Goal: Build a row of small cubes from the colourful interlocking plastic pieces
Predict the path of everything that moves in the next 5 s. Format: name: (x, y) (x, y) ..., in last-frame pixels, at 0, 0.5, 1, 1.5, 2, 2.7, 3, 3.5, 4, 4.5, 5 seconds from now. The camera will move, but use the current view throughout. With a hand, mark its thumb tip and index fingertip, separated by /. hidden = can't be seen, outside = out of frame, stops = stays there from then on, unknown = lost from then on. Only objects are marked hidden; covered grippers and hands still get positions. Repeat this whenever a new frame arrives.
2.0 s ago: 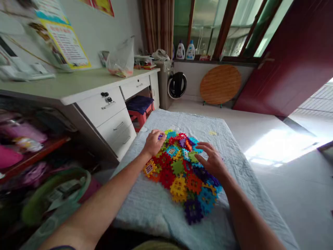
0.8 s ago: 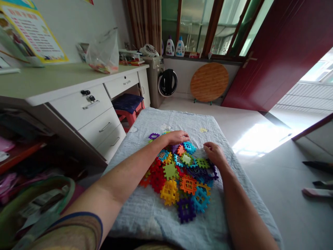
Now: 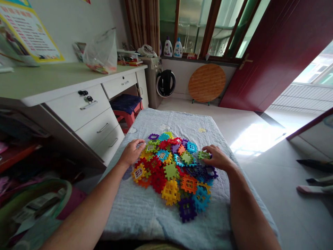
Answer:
small green square tile: (204, 156) (188, 156) (205, 152) (204, 157) (203, 154) (204, 152) (210, 138) (211, 134) (211, 133) (209, 132) (209, 129)
right hand: (204, 160)/(202, 152) (187, 161)/(188, 157) (206, 146)/(205, 145) (207, 161)/(203, 150) (204, 157)/(204, 150) (203, 157)/(203, 149) (210, 143)/(209, 135) (212, 139)/(209, 131) (212, 138)/(209, 132) (209, 136)/(208, 129) (208, 132)/(208, 126)

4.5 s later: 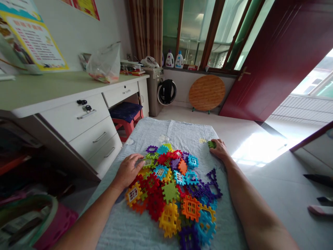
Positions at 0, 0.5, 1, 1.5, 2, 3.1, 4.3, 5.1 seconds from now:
right hand: (211, 148)/(210, 141) (210, 145)/(210, 138) (212, 146)/(211, 137) (213, 146)/(214, 138) (212, 146)/(210, 138) (209, 142)/(216, 137) stops

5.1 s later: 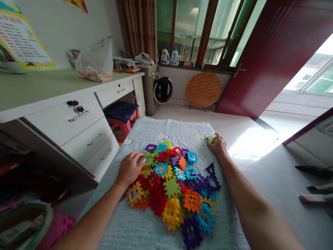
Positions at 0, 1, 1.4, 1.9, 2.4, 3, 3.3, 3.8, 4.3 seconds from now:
small light blue square tile: (192, 157) (192, 157) (192, 157) (199, 150) (198, 155) (197, 156) (198, 156) (200, 156) (203, 156)
small purple square tile: hidden (186, 153) (186, 153) (186, 153) (186, 153) (189, 146) (190, 147) stops
left hand: (145, 159)/(144, 157) (144, 159)/(144, 157) (144, 157)/(144, 156) (141, 148)/(141, 151) (141, 149)/(142, 151) (141, 149)/(142, 151) (141, 149)/(141, 151) (139, 149)/(140, 150) (142, 147)/(138, 143)
right hand: (208, 141)/(214, 134) (207, 142)/(212, 137) (204, 144)/(203, 139) (199, 151)/(198, 145) (193, 156)/(192, 150) (193, 152)/(190, 151) (196, 149)/(193, 146) (198, 155)/(196, 145) (199, 156)/(199, 148)

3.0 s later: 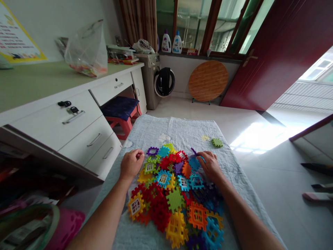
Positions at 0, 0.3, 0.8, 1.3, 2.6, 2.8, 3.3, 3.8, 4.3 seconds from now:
small light blue square tile: (201, 159) (203, 159) (205, 159) (208, 159) (207, 162) (207, 160) (208, 165) (208, 164) (206, 162)
left hand: (142, 154)/(143, 155) (142, 154)/(143, 155) (140, 153)/(141, 154) (143, 150)/(139, 145) (130, 149)/(124, 153) stops
right hand: (198, 157)/(195, 156) (201, 154)/(198, 150) (203, 160)/(201, 149) (205, 161)/(205, 151) (207, 158)/(206, 152) (207, 159)/(206, 153) (207, 159)/(206, 155) (206, 157)/(205, 153) (204, 154)/(201, 150)

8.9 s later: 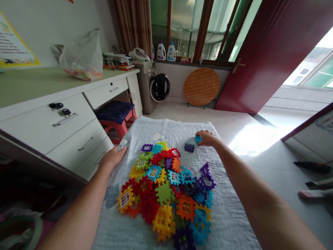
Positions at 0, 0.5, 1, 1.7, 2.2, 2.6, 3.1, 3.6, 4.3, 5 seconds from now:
left hand: (126, 147)/(121, 151) (126, 147)/(121, 152) (134, 147)/(134, 142) (136, 149)/(134, 143) (132, 148)/(129, 143) stops
right hand: (200, 143)/(196, 136) (200, 145)/(197, 138) (201, 142)/(199, 135) (199, 145)/(195, 137) (202, 137)/(199, 129) (200, 143)/(197, 136) (200, 137)/(198, 130) (200, 145)/(195, 136) (212, 146)/(206, 137) (201, 144)/(197, 135)

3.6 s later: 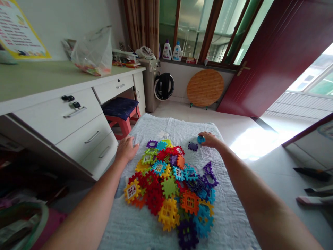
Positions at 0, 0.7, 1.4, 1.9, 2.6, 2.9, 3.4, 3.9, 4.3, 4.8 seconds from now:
right hand: (203, 144)/(198, 136) (214, 146)/(209, 138) (204, 144)/(200, 135) (206, 139)/(205, 130) (208, 144)/(200, 134) (205, 144)/(201, 131) (194, 152)/(191, 147) (193, 154)/(190, 148) (193, 154)/(190, 148) (178, 170)/(177, 156)

